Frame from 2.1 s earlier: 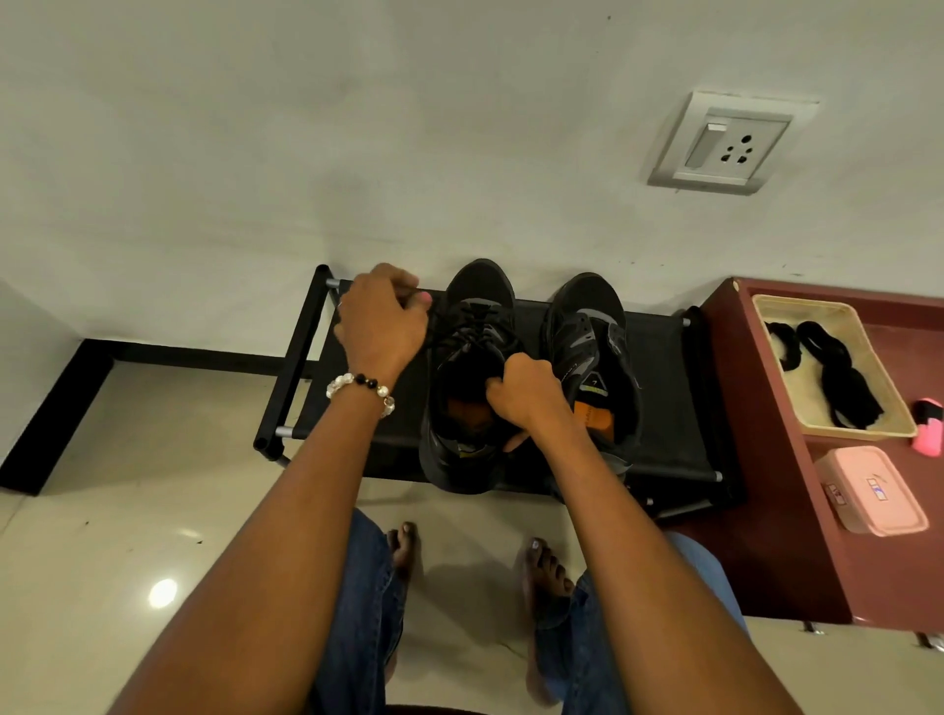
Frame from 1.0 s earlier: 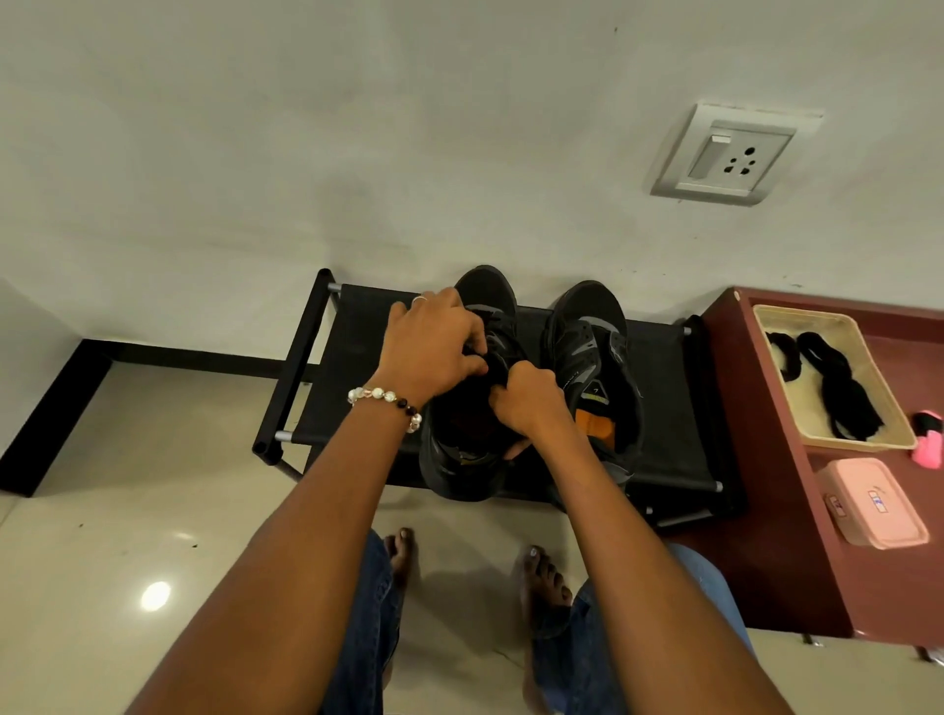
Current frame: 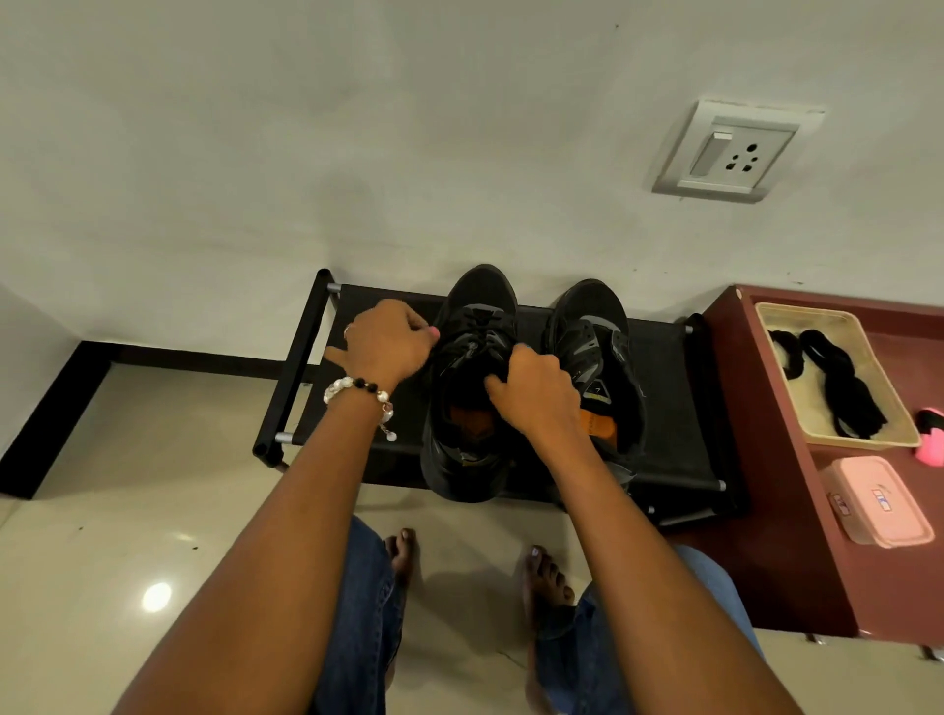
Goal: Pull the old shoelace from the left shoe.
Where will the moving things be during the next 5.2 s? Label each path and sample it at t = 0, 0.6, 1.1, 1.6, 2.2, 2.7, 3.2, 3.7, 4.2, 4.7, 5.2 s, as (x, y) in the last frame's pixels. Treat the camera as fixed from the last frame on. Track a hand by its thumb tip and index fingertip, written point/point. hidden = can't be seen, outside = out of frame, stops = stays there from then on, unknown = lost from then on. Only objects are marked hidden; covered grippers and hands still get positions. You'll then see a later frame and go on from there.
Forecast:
black shoelace: (454, 336) (467, 339) (467, 343) (493, 329) (500, 317) (481, 340) (503, 329) (485, 333) (482, 335) (494, 338) (495, 329)
left hand: (437, 329)/(433, 336) (464, 390)/(437, 378) (463, 385)/(446, 387) (462, 389)/(443, 383) (461, 388)/(444, 382) (459, 382)/(442, 382) (461, 386)/(444, 385) (456, 381)/(440, 382) (472, 337)/(449, 348) (490, 344)/(485, 331) (485, 324)/(476, 328)
right hand: (493, 375)/(513, 372) (486, 338)/(491, 340) (479, 356)/(480, 344) (517, 303)/(521, 298) (529, 291)/(524, 288) (482, 352)/(488, 348) (554, 282)/(554, 280) (501, 332)/(492, 341) (478, 368)/(506, 360) (507, 369)/(521, 377) (497, 370)/(509, 385)

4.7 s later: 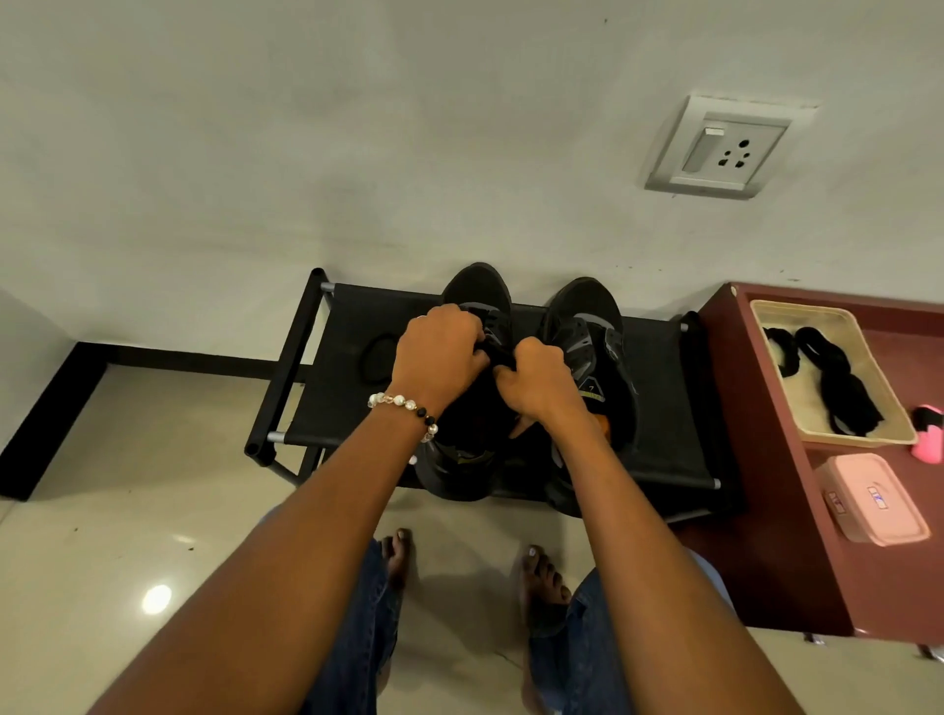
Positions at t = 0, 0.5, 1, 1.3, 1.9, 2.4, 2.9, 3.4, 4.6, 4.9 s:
black shoelace: (487, 336) (487, 327) (477, 319) (483, 328) (477, 327) (487, 335) (444, 316) (482, 337) (489, 336) (473, 326)
left hand: (482, 341)/(478, 329) (477, 322)/(469, 326) (473, 330)/(473, 308) (476, 326)/(471, 333) (481, 328)/(482, 315) (479, 341)/(474, 335) (410, 279)/(417, 295) (480, 345)/(481, 329) (478, 333)/(474, 329) (453, 306)/(446, 332)
right hand: (500, 367)/(513, 375) (489, 368)/(501, 383) stops

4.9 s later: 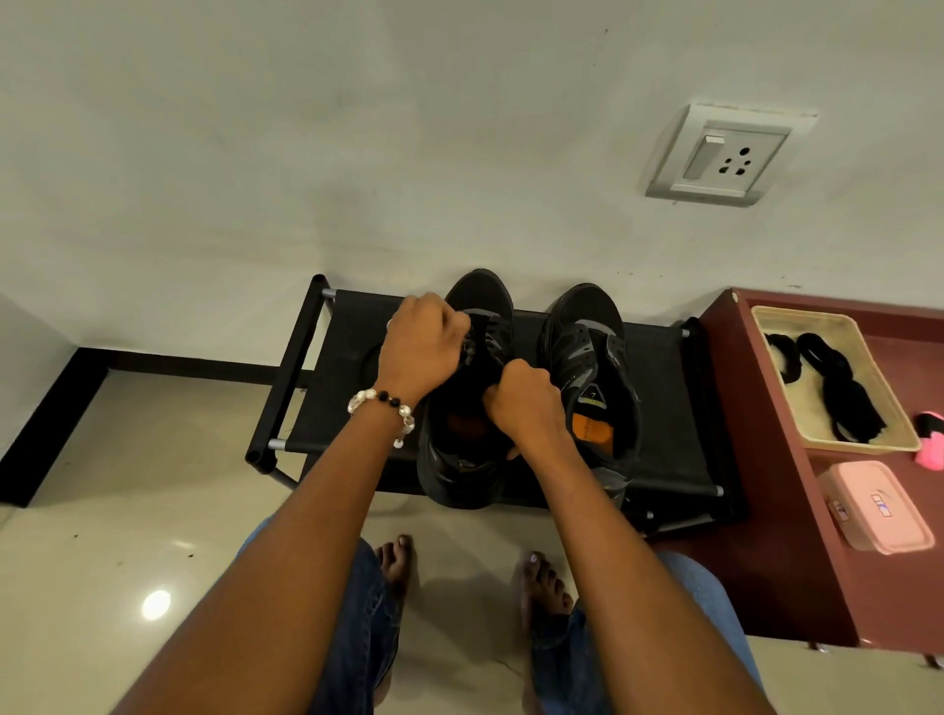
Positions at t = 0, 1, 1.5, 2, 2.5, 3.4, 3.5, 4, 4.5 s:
black shoelace: (475, 333) (495, 342) (476, 339) (473, 336) (472, 347) (470, 346) (466, 344) (497, 323) (464, 341)
left hand: (455, 314)/(447, 339) (486, 338)/(472, 338) (463, 336)/(458, 359) (456, 330)/(440, 321) (463, 378)/(439, 367) (451, 373)/(440, 384) stops
right hand: (493, 383)/(501, 392) (491, 383)/(499, 394) (494, 384)/(502, 389) (488, 367)/(503, 339) (487, 349)/(481, 332) (474, 352)/(474, 336) (473, 342)/(477, 340) (518, 321)/(522, 309) (481, 346)/(474, 346)

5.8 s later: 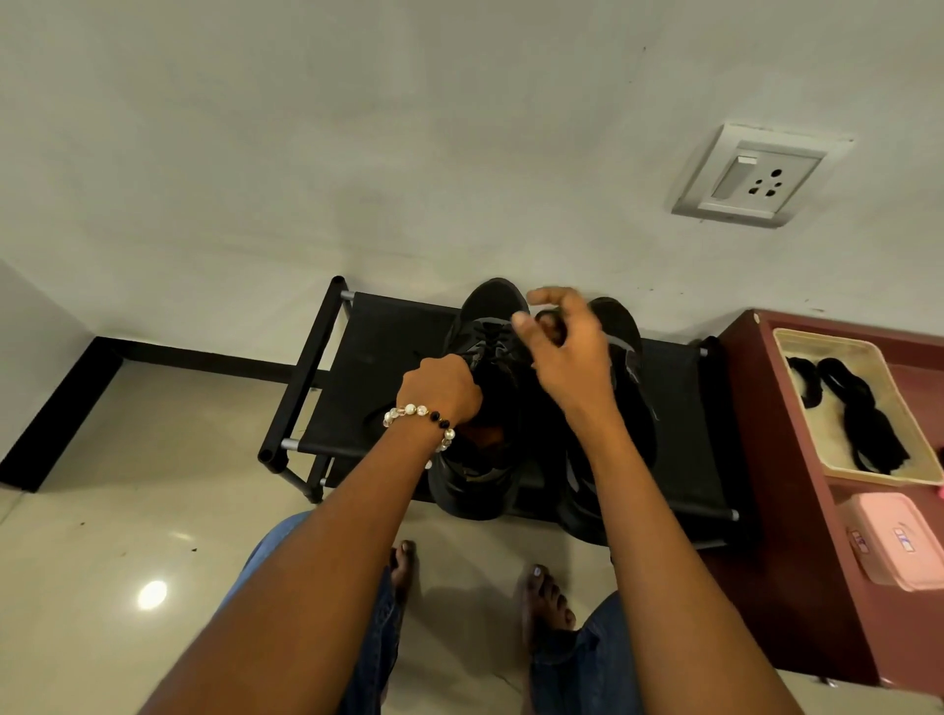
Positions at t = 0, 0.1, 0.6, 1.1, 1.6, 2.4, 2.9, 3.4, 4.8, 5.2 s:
black shoelace: (509, 336) (486, 351) (488, 349) (515, 344) (485, 341) (511, 344) (486, 337) (512, 347) (494, 333) (473, 324)
left hand: (467, 382)/(456, 393) (468, 379)/(457, 391) (468, 380)/(459, 392) (467, 383)/(457, 394) (468, 314)/(457, 341) (495, 340)/(494, 340) (469, 329)/(477, 331) (493, 343)/(489, 344) (490, 321)/(492, 341) (473, 283)/(478, 287)
right hand: (524, 313)/(527, 304) (488, 357)/(489, 344) (505, 352)/(504, 359) (557, 337)/(544, 339) (493, 394)/(523, 375) (526, 386)/(533, 390) (520, 391)/(532, 392) (511, 393)/(525, 402) stops

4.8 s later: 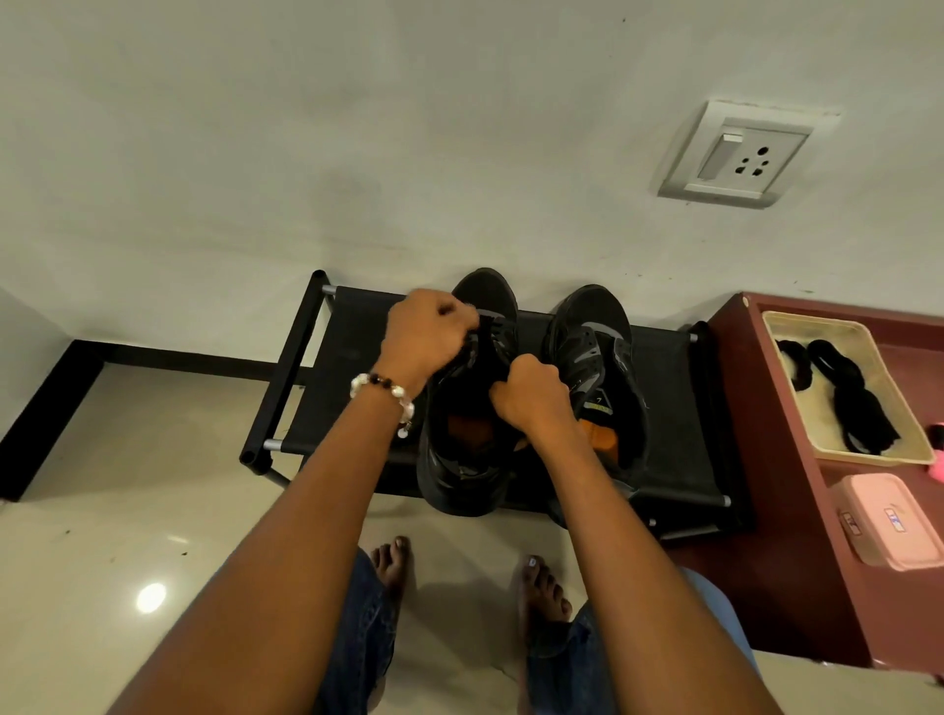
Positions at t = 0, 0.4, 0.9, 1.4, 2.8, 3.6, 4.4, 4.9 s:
black shoelace: (478, 324) (455, 316) (498, 336) (444, 307) (491, 336) (497, 334) (478, 340) (472, 339)
left hand: (473, 312)/(475, 333) (453, 274)/(459, 277) (483, 339)/(479, 325) (437, 281)/(443, 283) (489, 343)/(499, 327) (489, 335)/(473, 342) (487, 358)/(466, 348) (453, 375)/(434, 375)
right hand: (494, 381)/(510, 389) (498, 385)/(511, 390) (492, 382)/(506, 393) (498, 385)/(513, 390) (493, 382)/(511, 385) (493, 381)/(508, 393) (490, 354)/(478, 332) (490, 336)/(491, 333)

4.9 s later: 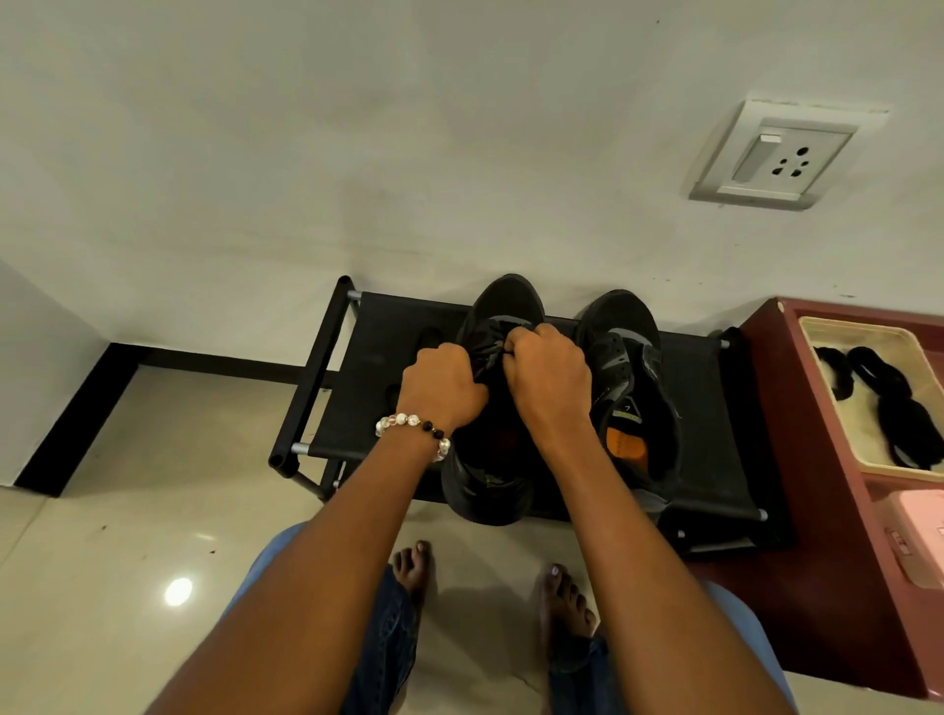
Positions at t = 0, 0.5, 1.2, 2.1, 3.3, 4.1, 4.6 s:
black shoelace: (497, 345) (516, 329) (533, 319) (547, 318) (499, 347) (526, 314) (508, 338)
right hand: (516, 342)/(516, 338) (533, 328)/(529, 314) (571, 299)/(562, 302) (576, 288)/(566, 285) (498, 350)/(507, 349) (520, 316)/(516, 319) (518, 345)/(516, 351)

